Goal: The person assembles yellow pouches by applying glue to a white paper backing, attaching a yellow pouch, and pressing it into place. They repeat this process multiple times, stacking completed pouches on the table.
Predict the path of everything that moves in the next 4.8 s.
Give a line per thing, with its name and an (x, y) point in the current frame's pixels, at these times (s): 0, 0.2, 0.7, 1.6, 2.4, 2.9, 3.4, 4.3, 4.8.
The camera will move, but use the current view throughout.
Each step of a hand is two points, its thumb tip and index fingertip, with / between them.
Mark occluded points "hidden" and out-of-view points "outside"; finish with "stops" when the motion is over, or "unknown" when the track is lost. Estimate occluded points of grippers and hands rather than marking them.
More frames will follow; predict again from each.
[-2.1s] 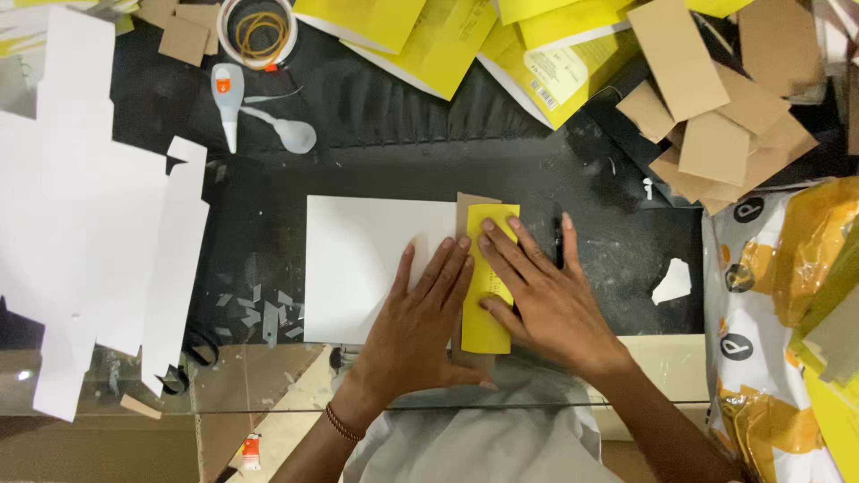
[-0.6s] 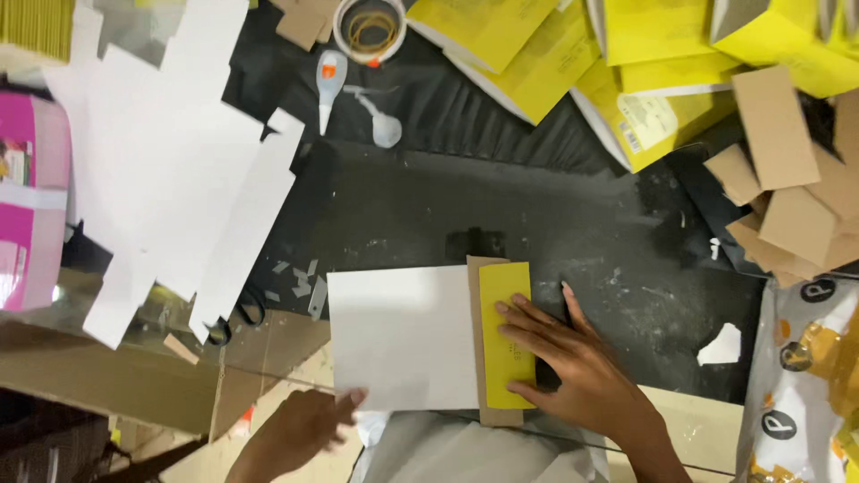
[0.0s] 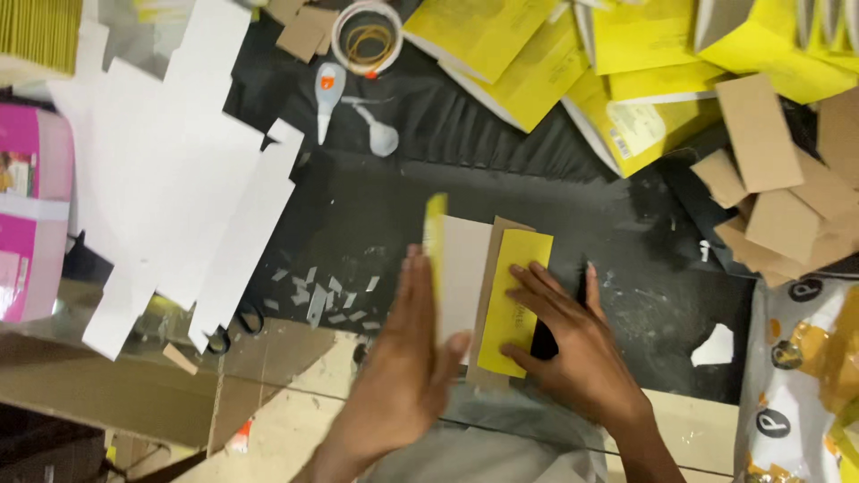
yellow printed paper sleeve with white inside: (481, 293) (484, 292) (472, 269) (476, 265) stops
translucent glue bottle with long thin nozzle: (381, 137) (381, 137) (381, 137) (430, 283) (453, 285) (457, 284) (456, 284) (459, 269) (472, 241)
left hand: (467, 340)/(424, 257) (528, 335)/(487, 266) (390, 161)/(343, 116) (457, 282)/(447, 276) (482, 280)/(469, 288) (485, 281)/(471, 289) (484, 281)/(473, 288) (486, 265)/(474, 269) (498, 237)/(484, 241)
right hand: (501, 350)/(504, 295) (509, 344)/(507, 291) (534, 335)/(538, 282) (543, 328)/(547, 312) (540, 326)/(557, 324) stops

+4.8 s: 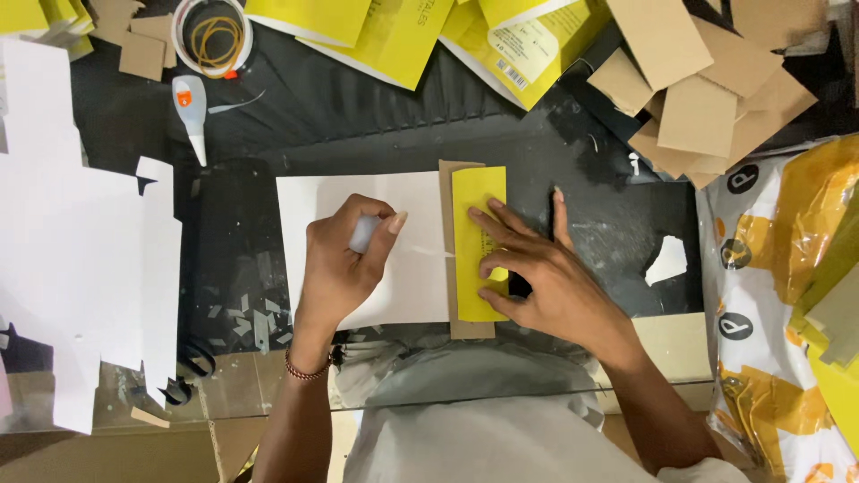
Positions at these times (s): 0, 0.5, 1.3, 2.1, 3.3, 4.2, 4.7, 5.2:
yellow printed paper sleeve with white inside: (395, 248) (396, 248) (401, 249) (396, 255) (445, 253) stops
translucent glue bottle with long thin nozzle: (366, 233) (366, 207) (350, 164) (232, 220) stops
left hand: (399, 218)/(389, 225) (396, 188)/(387, 195) (367, 138)/(362, 136) (247, 212)/(220, 200) (457, 259)/(455, 208) (463, 257)/(456, 208) (462, 256)/(456, 209) (461, 288)/(460, 240)
right hand: (480, 292)/(493, 286) (481, 294)/(492, 285) (486, 293)/(504, 284) (485, 287)/(475, 242) (484, 276)/(478, 240) (489, 275)/(479, 237) (490, 277)/(482, 239) (487, 275)/(485, 243)

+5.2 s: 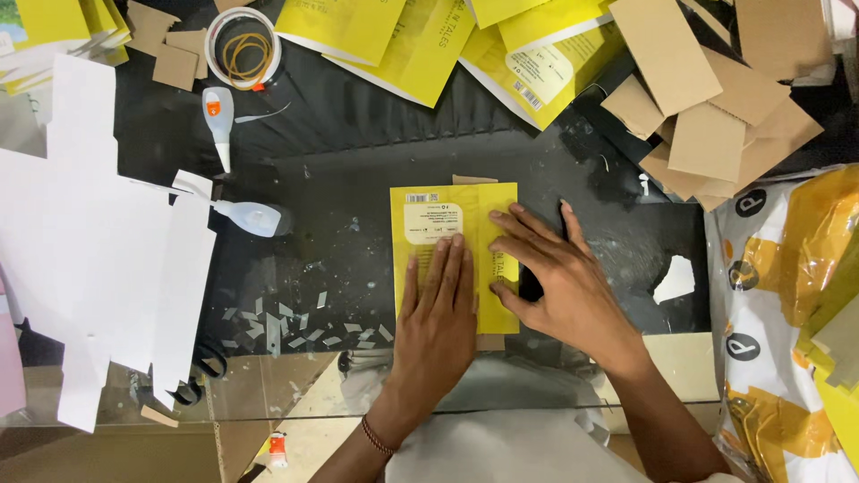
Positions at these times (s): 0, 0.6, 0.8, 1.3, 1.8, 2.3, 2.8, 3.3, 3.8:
long brown cardboard strip: (478, 263) (478, 263) (478, 263) (478, 263) (478, 263) (478, 263) (478, 263) (461, 271) (452, 284)
left hand: (469, 297)/(470, 250) (469, 301)/(465, 255) (472, 272)/(462, 227) (472, 228)/(460, 176) (475, 184)/(459, 135) (420, 222)/(400, 172) (420, 345)/(417, 359) (424, 348)/(420, 320) (367, 325)/(387, 298)
right hand: (495, 285)/(494, 254) (494, 285)/(495, 255) (496, 285)/(493, 254) (496, 283)/(492, 247) (497, 283)/(493, 247) (499, 287)/(495, 248) (525, 239)/(523, 199) (538, 233)/(533, 203) (562, 269)/(562, 254)

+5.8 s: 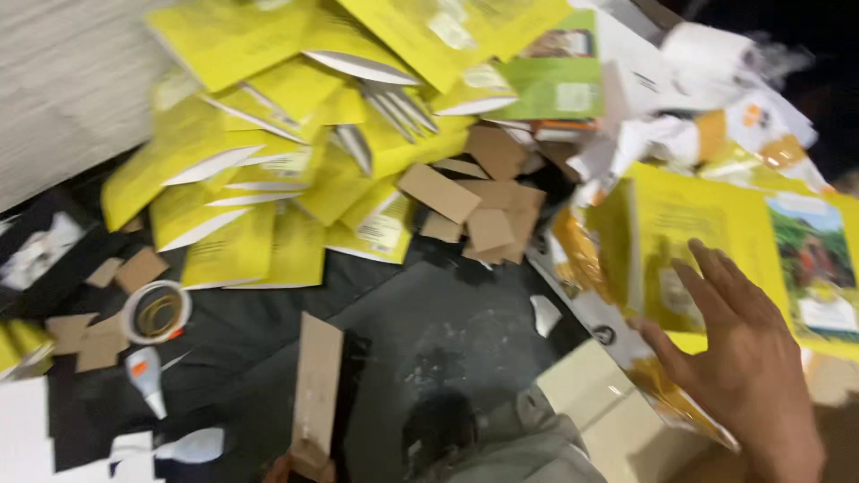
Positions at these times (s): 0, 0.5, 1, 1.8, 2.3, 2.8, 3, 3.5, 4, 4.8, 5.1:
long brown cardboard strip: hidden hidden hidden (355, 405) (424, 472) (424, 472) (424, 472) (424, 472) (434, 463) (394, 387) (387, 401)
yellow printed paper sleeve with white inside: (752, 262) (752, 262) (782, 277) (642, 286) (363, 469) (362, 401) (379, 380) (355, 399) (352, 394) (333, 411) (332, 411)
right hand: (635, 322)/(669, 268) (697, 355)/(697, 299) (718, 346)/(694, 308) (599, 392)/(584, 378) outside (489, 338)/(469, 288) (481, 338)/(479, 313) (394, 360)/(378, 310) (410, 343)/(392, 296) (429, 394)/(397, 346) (405, 408)/(387, 357)

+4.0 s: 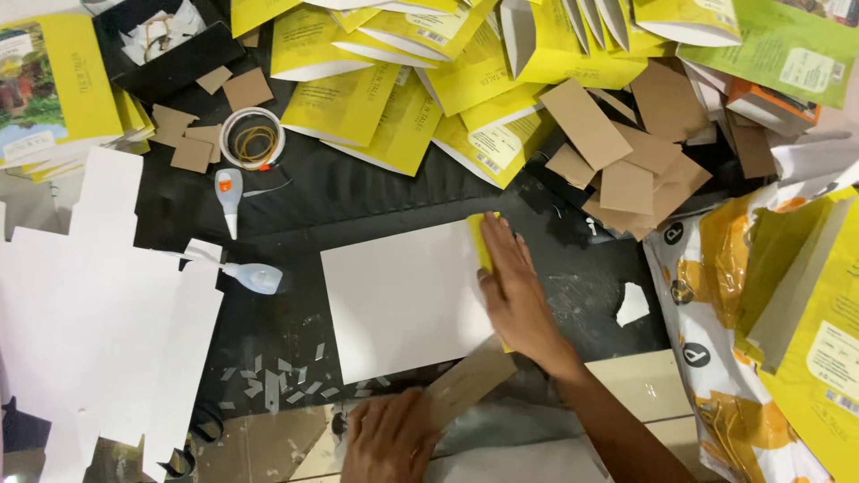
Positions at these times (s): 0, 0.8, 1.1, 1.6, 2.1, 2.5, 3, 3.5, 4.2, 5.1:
long brown cardboard strip: (459, 389) (452, 307) (440, 317) (439, 317) (440, 314) (441, 305) stops
yellow printed paper sleeve with white inside: (416, 298) (396, 306) (393, 305) (392, 304) (392, 302) (392, 300) (392, 301) (390, 301) (385, 306) (383, 310)
left hand: (436, 432)/(426, 397) (437, 302)/(434, 300) (428, 316)/(422, 293) (431, 314)/(427, 288) (447, 394)/(430, 307) (453, 383)/(429, 304) (449, 385)/(432, 303) (448, 385)/(432, 303) (448, 386)/(430, 305) (262, 275)/(248, 289)
right hand: (485, 274)/(488, 219) (486, 330)/(475, 271) (458, 332)/(458, 277) (458, 332)/(454, 279) (461, 331)/(456, 276) (460, 332)/(455, 277) (458, 334)/(454, 279) (458, 332)/(452, 276) (455, 335)/(449, 277) (451, 337)/(453, 302)

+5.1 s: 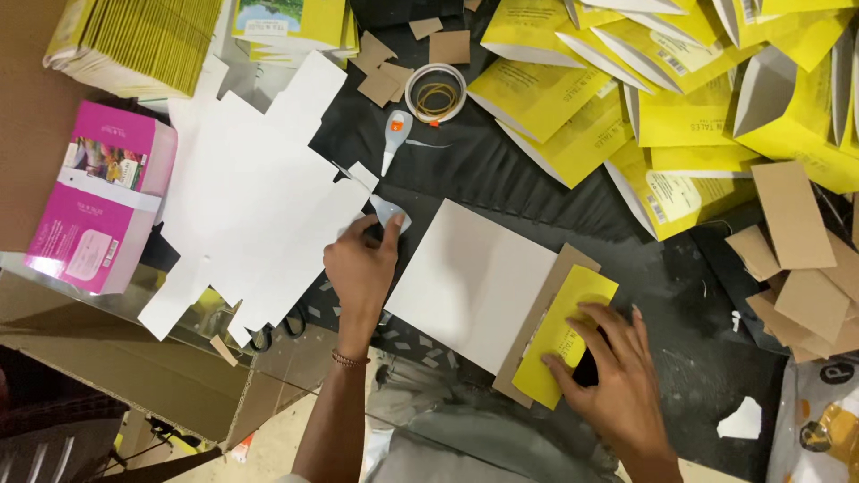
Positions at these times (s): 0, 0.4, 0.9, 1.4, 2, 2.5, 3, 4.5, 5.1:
translucent glue bottle with long thin nozzle: (388, 215) (405, 213) (421, 242) (437, 237) (488, 177) (517, 136) (476, 315) (484, 328) (483, 327)
left hand: (401, 217)/(380, 223) (404, 224)/(394, 233) (439, 240)/(411, 234) (445, 215)/(441, 203) (533, 168)/(521, 143) (570, 109)/(557, 96) (491, 328)/(495, 301) (517, 336)/(503, 328) (515, 333)/(502, 328)
right hand: (547, 357)/(564, 325) (551, 364)/(570, 323) (563, 363)/(569, 315) (564, 360)/(566, 316) (561, 366)/(572, 319) (562, 366)/(575, 319) (566, 360)/(577, 320) (563, 369)/(578, 332) (562, 368)/(578, 333)

